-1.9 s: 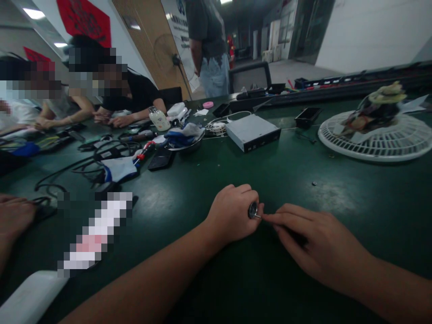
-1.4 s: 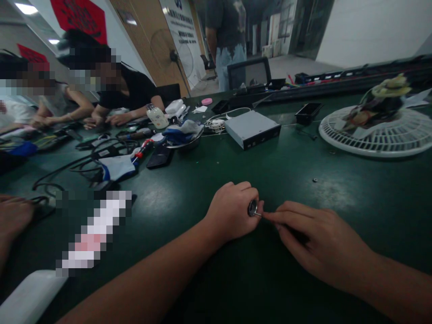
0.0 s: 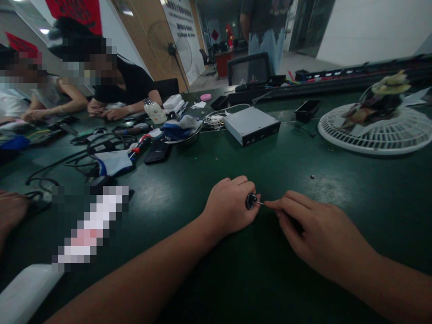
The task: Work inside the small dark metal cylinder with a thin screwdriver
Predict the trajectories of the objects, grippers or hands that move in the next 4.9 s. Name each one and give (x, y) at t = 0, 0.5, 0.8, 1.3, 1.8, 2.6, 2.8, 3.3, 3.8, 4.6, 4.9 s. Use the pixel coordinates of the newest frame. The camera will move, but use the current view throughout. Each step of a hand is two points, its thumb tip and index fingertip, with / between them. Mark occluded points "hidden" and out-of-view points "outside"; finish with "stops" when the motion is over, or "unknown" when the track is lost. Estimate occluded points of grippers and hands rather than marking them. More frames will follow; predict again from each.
small dark metal cylinder: (250, 201) (253, 199) (266, 204) (258, 194) (258, 194) (264, 202) (265, 205) (266, 208) (250, 194) (251, 196) (252, 198)
thin screwdriver: (273, 209) (287, 206) (283, 216) (283, 216) (284, 216) (295, 203) (301, 202) (283, 208) (276, 201) (278, 208) (278, 204)
small round metal insert: (252, 199) (256, 195) (259, 199) (264, 204) (268, 210) hidden hidden hidden hidden hidden hidden
left hand: (258, 197)/(251, 200) (255, 201)/(255, 194) (263, 210)/(267, 200) (256, 199)/(260, 189) (257, 200)/(260, 190) (270, 210)/(267, 198) (273, 213)/(269, 201) (271, 216)/(270, 205) (254, 192)/(250, 187) (255, 194)/(253, 191) (253, 199)/(256, 193)
right hand: (283, 213)/(266, 205) (280, 210)/(275, 204) (278, 210)/(273, 202) (278, 211)/(268, 198) (280, 214)/(273, 209) (282, 201)/(273, 200) (281, 202)/(275, 200) (277, 208)/(275, 199) (283, 206)/(269, 202) (282, 211)/(264, 206) (282, 207)/(267, 202)

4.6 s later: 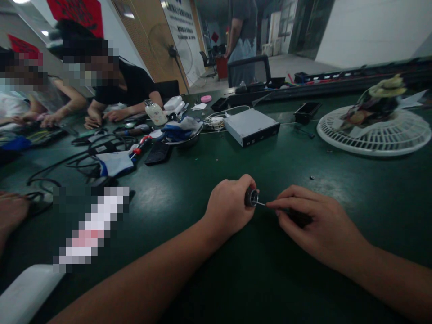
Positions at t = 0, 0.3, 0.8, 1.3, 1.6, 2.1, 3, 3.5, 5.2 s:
thin screwdriver: (278, 209) (278, 205) (278, 205) (278, 208) (278, 205) (279, 206) (277, 209) (275, 207) (251, 222)
left hand: (256, 195)/(253, 192) (253, 200)/(256, 194) (248, 199)/(253, 192) (248, 200)/(254, 193) (250, 201)/(255, 194) (249, 200)/(255, 194) (250, 201)/(255, 194) (241, 196)/(248, 187) (334, 282)/(322, 265)
right hand: (282, 212)/(264, 207) (282, 208)/(267, 203) (282, 209)/(267, 206) (282, 212)/(267, 209) (282, 211)/(265, 204) (283, 211)/(267, 205) (281, 214)/(262, 207) (282, 213)/(266, 206) (279, 229)/(274, 229)

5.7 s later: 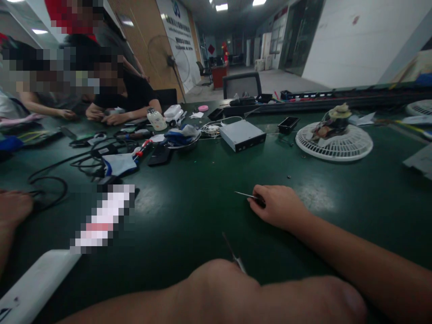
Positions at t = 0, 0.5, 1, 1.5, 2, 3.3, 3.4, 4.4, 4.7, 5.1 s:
thin screwdriver: (254, 197) (259, 194) (266, 186) (262, 191) (265, 195) (263, 194) (261, 192) (257, 202) stops
right hand: (252, 200)/(257, 201) (250, 201)/(257, 202) (253, 198)/(253, 196) (255, 198)/(253, 197) (256, 201)/(250, 201) (259, 200)/(255, 194) (260, 199)/(254, 191) (257, 206)/(245, 201) stops

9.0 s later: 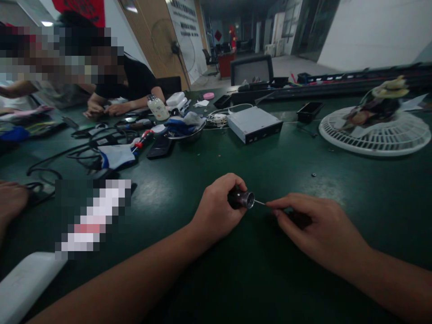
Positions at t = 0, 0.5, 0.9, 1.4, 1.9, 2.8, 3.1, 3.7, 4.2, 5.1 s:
thin screwdriver: (277, 208) (277, 207) (276, 212) (276, 212) (277, 214) (278, 209) (278, 207) (279, 210) (275, 211) (285, 201)
small round metal insert: hidden hidden hidden hidden hidden hidden hidden (253, 197) (252, 195) (266, 190)
right hand: (280, 214)/(265, 208) (280, 213)/(266, 207) (280, 216)/(264, 211) (280, 216)/(264, 212) (279, 217)/(264, 213) (279, 214)/(267, 208) (281, 211)/(267, 207) (281, 214)/(266, 209) (280, 215)/(265, 212) (282, 209)/(271, 199)

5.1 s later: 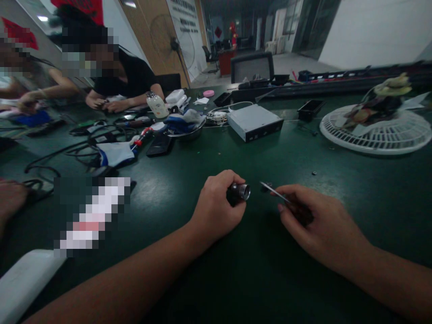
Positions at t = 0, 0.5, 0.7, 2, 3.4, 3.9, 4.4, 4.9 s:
small dark metal cylinder: (240, 192) (254, 205) (256, 210) (259, 214) (263, 213) (246, 193) stops
thin screwdriver: (285, 199) (287, 189) (282, 195) (285, 193) (283, 206) (278, 197) (278, 205) (278, 206)
left hand: (238, 197)/(243, 188) (248, 212)/(260, 204) (249, 217)/(263, 210) (253, 219)/(268, 212) (263, 219)/(270, 209) (247, 199)/(249, 187) (243, 197)/(248, 192) (244, 198)/(251, 192)
right hand: (282, 207)/(271, 197) (286, 194)/(267, 179) (284, 200)/(265, 187) (279, 199)/(272, 196) (275, 212)/(279, 213) (280, 202)/(272, 197) (280, 209)/(266, 207) (280, 209)/(268, 205)

